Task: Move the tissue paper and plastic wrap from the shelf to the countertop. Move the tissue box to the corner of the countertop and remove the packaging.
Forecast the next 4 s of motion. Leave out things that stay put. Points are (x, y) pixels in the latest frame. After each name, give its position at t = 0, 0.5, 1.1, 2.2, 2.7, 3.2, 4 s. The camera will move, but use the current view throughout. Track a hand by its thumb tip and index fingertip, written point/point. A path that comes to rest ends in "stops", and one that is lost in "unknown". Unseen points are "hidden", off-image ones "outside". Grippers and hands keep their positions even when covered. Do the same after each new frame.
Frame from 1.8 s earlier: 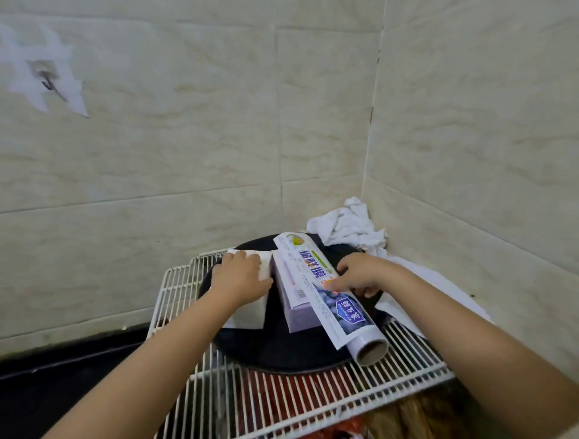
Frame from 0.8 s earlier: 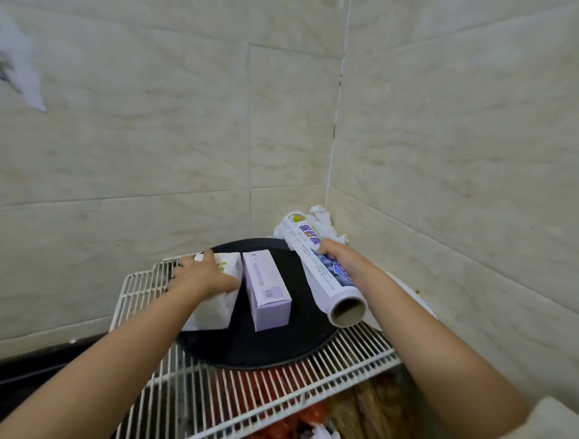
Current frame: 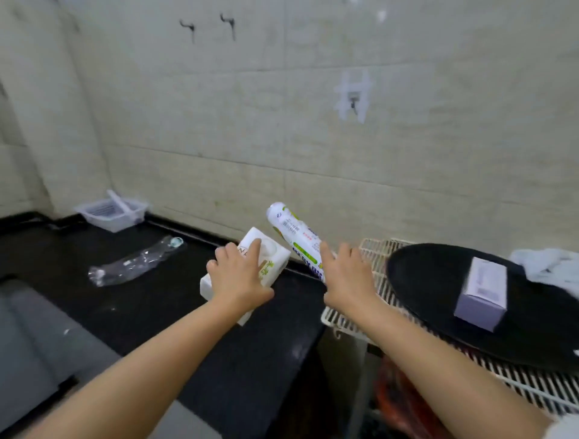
full white tissue pack: (252, 270) outside outside (106, 237) (115, 241) stops
thick plastic wrap roll: (312, 253) outside outside (116, 251) (124, 255) stops
printed plastic wrap paper sleeve: (306, 246) outside outside (119, 248) (126, 253) stops
left hand: (270, 287)/(257, 239) outside outside (109, 238)/(111, 226) (119, 242)/(121, 232) (143, 211)/(152, 209) (229, 298)/(262, 283)
right hand: (331, 287)/(324, 241) outside/(7, 297) outside (109, 250)/(128, 250) (115, 257)/(140, 253) (138, 218)/(155, 214) (201, 334)/(252, 336)

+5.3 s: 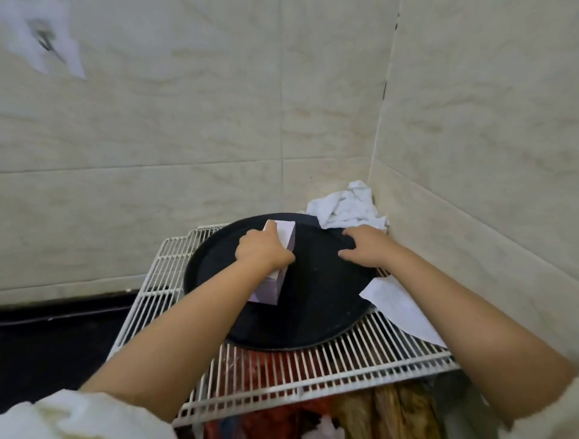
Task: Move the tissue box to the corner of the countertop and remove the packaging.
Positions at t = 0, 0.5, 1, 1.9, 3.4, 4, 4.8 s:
lilac cardboard box: (273, 262) (7, 331) hidden hidden outside outside outside
left hand: (288, 254)/(270, 226) (21, 310)/outside unknown
right hand: (337, 254)/(342, 239) (99, 277)/(104, 244) unknown

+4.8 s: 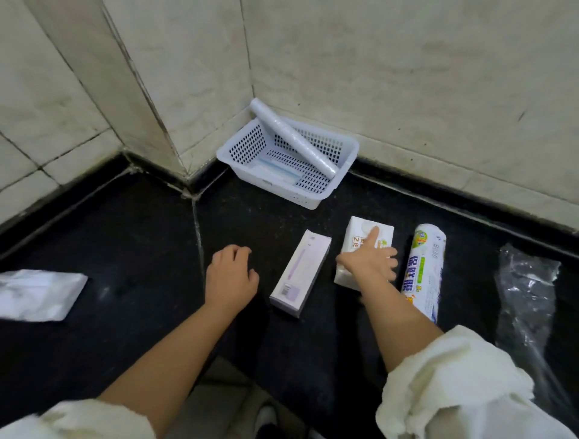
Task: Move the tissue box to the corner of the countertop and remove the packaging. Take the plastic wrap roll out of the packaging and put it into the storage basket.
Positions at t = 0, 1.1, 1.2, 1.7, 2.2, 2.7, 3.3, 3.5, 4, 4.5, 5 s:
full white tissue pack: (365, 251) (117, 217) (123, 210) (141, 195) stops
thick plastic wrap roll: (421, 285) (421, 285) (421, 285) (421, 285) (421, 285) (421, 285) (421, 285) (421, 285) (421, 285) (421, 285) (413, 305)
printed plastic wrap paper sleeve: (422, 281) (422, 281) (422, 281) (422, 281) (422, 281) (422, 281) (422, 281) (422, 281) (422, 281) (422, 281) (411, 303)
crumpled opened tissue pack: (38, 294) (38, 294) (38, 294) (59, 296) (59, 290) (121, 230) (108, 221) stops
left hand: (250, 267)/(245, 246) outside outside outside outside (69, 213)/(78, 211) (83, 226)/(85, 212) (132, 237)/(134, 206) (281, 276)/(288, 238) (331, 262)/(326, 245) (353, 251)/(351, 233)
right hand: (336, 258)/(377, 228) (94, 237)/(94, 195) (101, 226)/(101, 189) (117, 210)/(122, 175) (67, 285)/(76, 285) (114, 221)/(122, 228) (146, 221)/(151, 195) (179, 233)/(187, 194) (359, 303)/(384, 256) (420, 293)/(439, 269) (392, 296)/(430, 286)

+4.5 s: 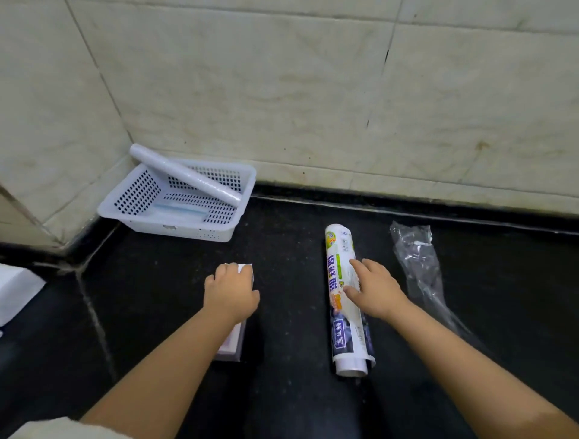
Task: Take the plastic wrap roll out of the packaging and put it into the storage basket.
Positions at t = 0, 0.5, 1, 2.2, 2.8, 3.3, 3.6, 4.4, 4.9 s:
thick plastic wrap roll: (346, 299) (342, 301) (343, 285) (292, 259) (303, 255) (226, 164) (220, 164) (181, 162) (180, 171)
printed plastic wrap paper sleeve: (346, 293) (341, 296) (342, 283) (330, 262) (367, 295) stops
thin plastic wrap roll: (185, 175) (185, 175) (185, 175) (185, 175) (185, 175) (185, 175) (185, 175) (168, 183) (177, 185)
left hand: (256, 286)/(247, 271) (275, 269)/(269, 252) (292, 222)/(285, 224) (262, 207)/(257, 200) (264, 186)/(254, 190) (155, 195)/(151, 186) (157, 180)/(162, 177) (145, 200)/(156, 187) (155, 210)/(166, 191)
right hand: (342, 287)/(351, 259) (322, 299)/(350, 277) (335, 299)/(330, 264) (339, 257)/(328, 265) (303, 294)/(304, 261) (233, 185)/(243, 161) (227, 178)/(233, 155) (194, 174)/(197, 158) (200, 183)/(197, 167)

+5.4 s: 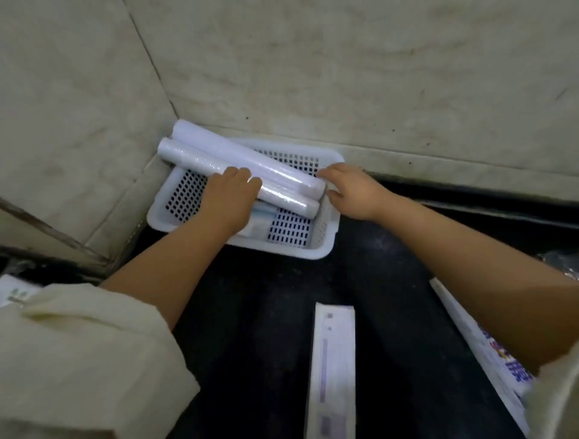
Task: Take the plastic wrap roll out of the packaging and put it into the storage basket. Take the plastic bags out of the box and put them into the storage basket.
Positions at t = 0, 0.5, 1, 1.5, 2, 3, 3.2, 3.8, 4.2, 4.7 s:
lilac cardboard box: (332, 376) (332, 376) (334, 382) outside outside outside outside outside outside outside
thin plastic wrap roll: (239, 177) (241, 189) stops
left hand: (240, 195)/(250, 183) (324, 348)/(289, 313) (355, 392)/(310, 363) outside/(363, 432) outside outside outside outside outside outside
right hand: (329, 190)/(317, 170) (380, 315)/(367, 278) (411, 381)/(397, 343) outside/(445, 425) outside outside outside outside/(507, 434) outside outside

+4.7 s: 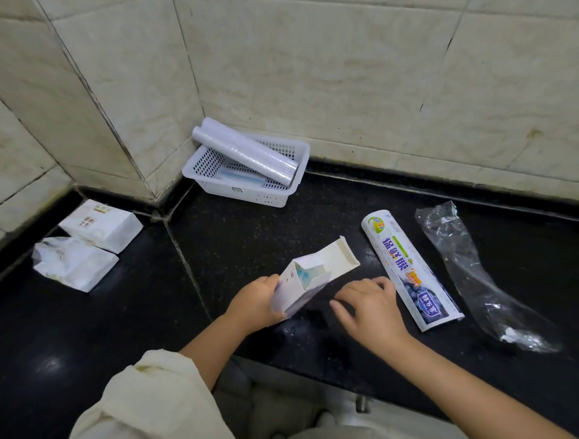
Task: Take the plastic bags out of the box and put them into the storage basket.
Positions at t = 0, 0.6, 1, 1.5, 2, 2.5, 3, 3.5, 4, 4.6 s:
lilac cardboard box: (299, 283) (292, 288) (293, 286) (296, 293) (305, 292) (294, 289) (293, 304) (279, 297) (283, 287) hidden
bundle of bluish plastic bags: (309, 274) (298, 282) (304, 278) (316, 288) (327, 289) (338, 299) (321, 320) (326, 312) (339, 253) (279, 205)
left hand: (289, 308)/(282, 282) (288, 315)/(278, 288) (296, 309)/(282, 288) (286, 314)/(290, 281) (293, 309)/(297, 284) (274, 296)/(284, 270) (270, 307)/(280, 281) (258, 303)/(265, 277) (317, 265)/(313, 211) (254, 206)/(257, 203)
right hand: (335, 314)/(340, 316) (308, 285)/(307, 291) (307, 282)/(299, 253) (311, 295)/(301, 271) (336, 278)/(329, 277) (358, 305)/(341, 293) (333, 333)/(331, 323) (348, 315)/(343, 312) (383, 259)/(372, 259) (290, 217)/(284, 197)

